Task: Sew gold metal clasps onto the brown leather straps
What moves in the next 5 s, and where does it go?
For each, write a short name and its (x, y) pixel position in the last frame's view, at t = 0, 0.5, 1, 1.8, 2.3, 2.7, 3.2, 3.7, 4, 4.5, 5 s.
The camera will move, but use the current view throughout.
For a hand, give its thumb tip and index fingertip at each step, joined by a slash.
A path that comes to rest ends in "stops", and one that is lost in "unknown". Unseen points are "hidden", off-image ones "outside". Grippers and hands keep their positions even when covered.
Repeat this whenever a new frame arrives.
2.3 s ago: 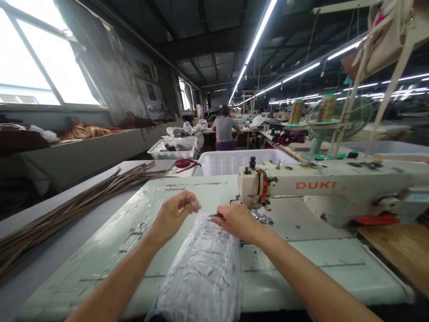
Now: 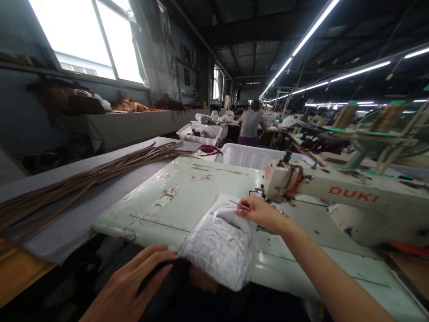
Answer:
small thread snips: (241, 207) (255, 213) (250, 190) (245, 212) (242, 216) (245, 199) (239, 209) (239, 187) (249, 200) (258, 194) (276, 203)
large white tissue paper sheet: (227, 213) (235, 209) (240, 205) (227, 205) (227, 204) (222, 205) (213, 204) (228, 199) (227, 210) (231, 205) (228, 200)
right hand: (236, 211)/(240, 215) (245, 223)/(245, 216) (242, 192)/(249, 198) (244, 215)/(246, 215) (245, 226)/(246, 219) (245, 210)/(246, 212) (241, 219)/(245, 218) (238, 199)/(243, 199) (243, 208)/(249, 206) (253, 205)/(257, 207) (266, 206)/(268, 204)

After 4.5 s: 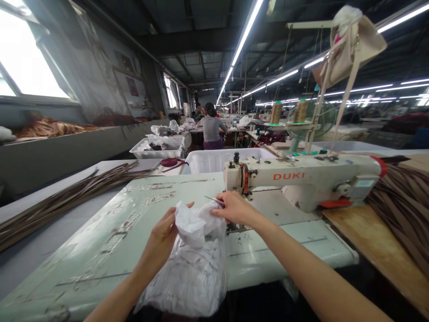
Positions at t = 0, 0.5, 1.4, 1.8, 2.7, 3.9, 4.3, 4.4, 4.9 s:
small thread snips: (217, 201) (233, 205) (214, 229) (203, 216) (212, 202) (223, 214) (229, 212) (237, 215) (214, 225)
large white tissue paper sheet: (192, 223) (187, 218) (180, 221) (180, 220) (187, 217) (180, 229) (173, 252) (172, 253) (167, 228)
small crumpled white tissue paper: hidden hidden hidden hidden hidden (212, 223) (219, 215) (226, 217) (246, 229)
left hand: (186, 221)/(191, 207) (174, 208)/(175, 195) (173, 216)/(172, 203) (175, 215)/(176, 200) (169, 210)/(169, 203) (187, 242)/(190, 229) (188, 243)/(193, 235) (188, 244)/(194, 236) (173, 242)/(170, 236)
right hand: (213, 215)/(218, 215) (225, 211)/(227, 208) (213, 226)/(210, 230) (188, 218)/(192, 219) (203, 206)/(213, 220) (213, 227)/(216, 212) (222, 222)/(231, 222) (229, 221)/(239, 224) (211, 231)/(213, 230)

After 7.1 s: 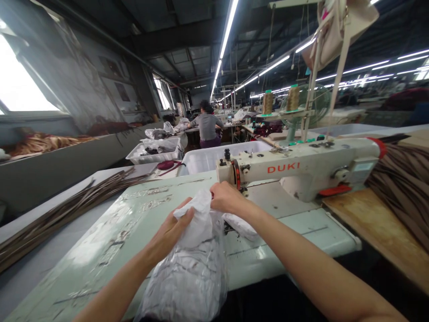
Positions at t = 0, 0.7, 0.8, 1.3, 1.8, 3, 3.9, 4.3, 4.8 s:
small thread snips: (212, 195) (208, 194) (208, 195) (206, 197) (207, 199) (207, 206) (206, 196) (216, 197) (216, 197)
large white tissue paper sheet: (196, 218) (195, 213) (194, 215) (194, 223) (189, 220) (187, 220) (193, 216) (192, 226) (197, 213)
left hand: (195, 212)/(202, 206) (194, 207)/(191, 205) (196, 207)/(192, 209) (193, 238)/(197, 225) (189, 231)/(189, 225) (188, 231)/(185, 225) (191, 220)/(184, 221) (189, 243)/(189, 228) (193, 213)/(195, 216)
right hand: (209, 203)/(212, 201) (209, 201)/(210, 198) (209, 202)/(210, 200) (207, 204)/(212, 207) (208, 207)/(212, 210) (201, 211)/(206, 206) (203, 199)/(208, 204) (210, 202)/(218, 208) (212, 203)/(218, 211)

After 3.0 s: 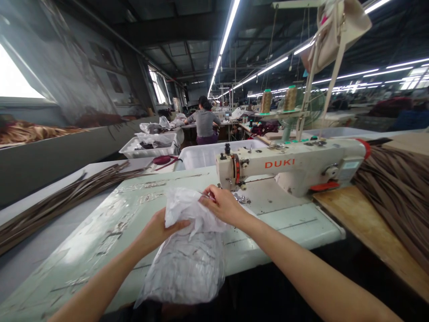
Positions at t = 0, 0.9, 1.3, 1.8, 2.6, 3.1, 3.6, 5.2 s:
small thread snips: (208, 197) (207, 188) (216, 190) (216, 189) (214, 182) (213, 186) (208, 191) (209, 195)
large white tissue paper sheet: (188, 210) (193, 206) (192, 216) (198, 204) (194, 204) (198, 204) (194, 206) (186, 202)
left hand: (188, 221)/(185, 216) (191, 211)/(184, 212) (189, 231)/(189, 218) (194, 204)/(195, 208) (191, 227)/(193, 208) (190, 214)/(187, 219) (187, 213)/(188, 213) (193, 213)/(195, 206)
right hand: (202, 202)/(206, 198) (204, 191)/(208, 196) (210, 193)/(217, 200) (212, 195)/(218, 202) (209, 194)/(208, 196) (202, 201)/(209, 200) (204, 205)/(207, 205) (202, 209)/(206, 209)

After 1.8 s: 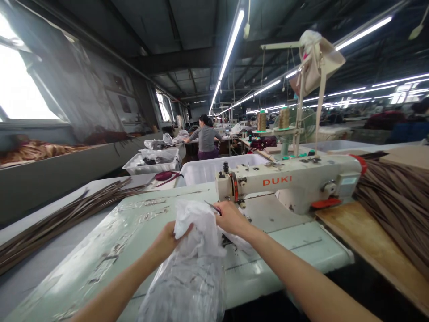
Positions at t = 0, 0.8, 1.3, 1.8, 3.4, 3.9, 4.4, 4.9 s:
small thread snips: (215, 208) (213, 201) (212, 205) (208, 211) (208, 215) (209, 210) stops
large white tissue paper sheet: (197, 224) (194, 224) (198, 224) (194, 226) (186, 222) (182, 230) (186, 225) (186, 218)
left hand: (193, 224)/(195, 228) (190, 250)/(193, 229) (189, 235)/(187, 241) (187, 235)/(187, 234) (193, 234)/(195, 227) unknown
right hand: (212, 215)/(217, 223) (208, 214)/(208, 215) (202, 222)/(209, 220) (204, 226)/(207, 225) (202, 230)/(206, 230) (202, 228)/(206, 228) (203, 226)/(206, 226) (201, 224)/(202, 222)

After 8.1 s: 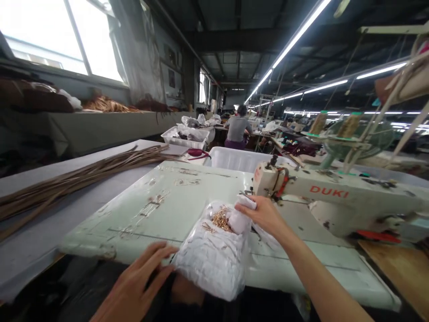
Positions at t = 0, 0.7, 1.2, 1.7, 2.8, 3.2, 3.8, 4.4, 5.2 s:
small thread snips: (248, 198) (246, 189) (243, 189) (240, 194) (250, 193) (250, 186) (257, 195) (257, 193) (253, 192)
white tissue paper sheet: (241, 216) (240, 209) (242, 211) (235, 209) (233, 207) (233, 203) (232, 201) (234, 203) (231, 205)
right hand: (238, 207)/(247, 212) (235, 198)/(243, 204) (233, 199)/(242, 205) (231, 205)/(241, 207) (241, 204)/(244, 202) (243, 189)/(244, 193) (250, 202)/(250, 208) (251, 191)/(257, 203) (245, 204)/(250, 200)

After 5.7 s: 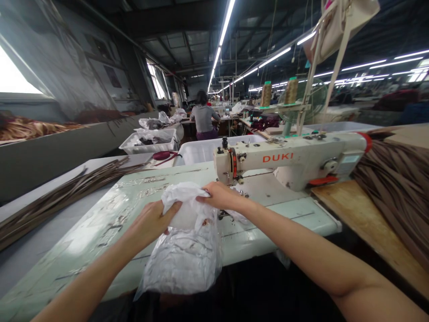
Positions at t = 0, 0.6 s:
left hand: (181, 206)/(172, 223) (184, 209)/(167, 230)
right hand: (197, 199)/(203, 200) (202, 214)/(208, 208)

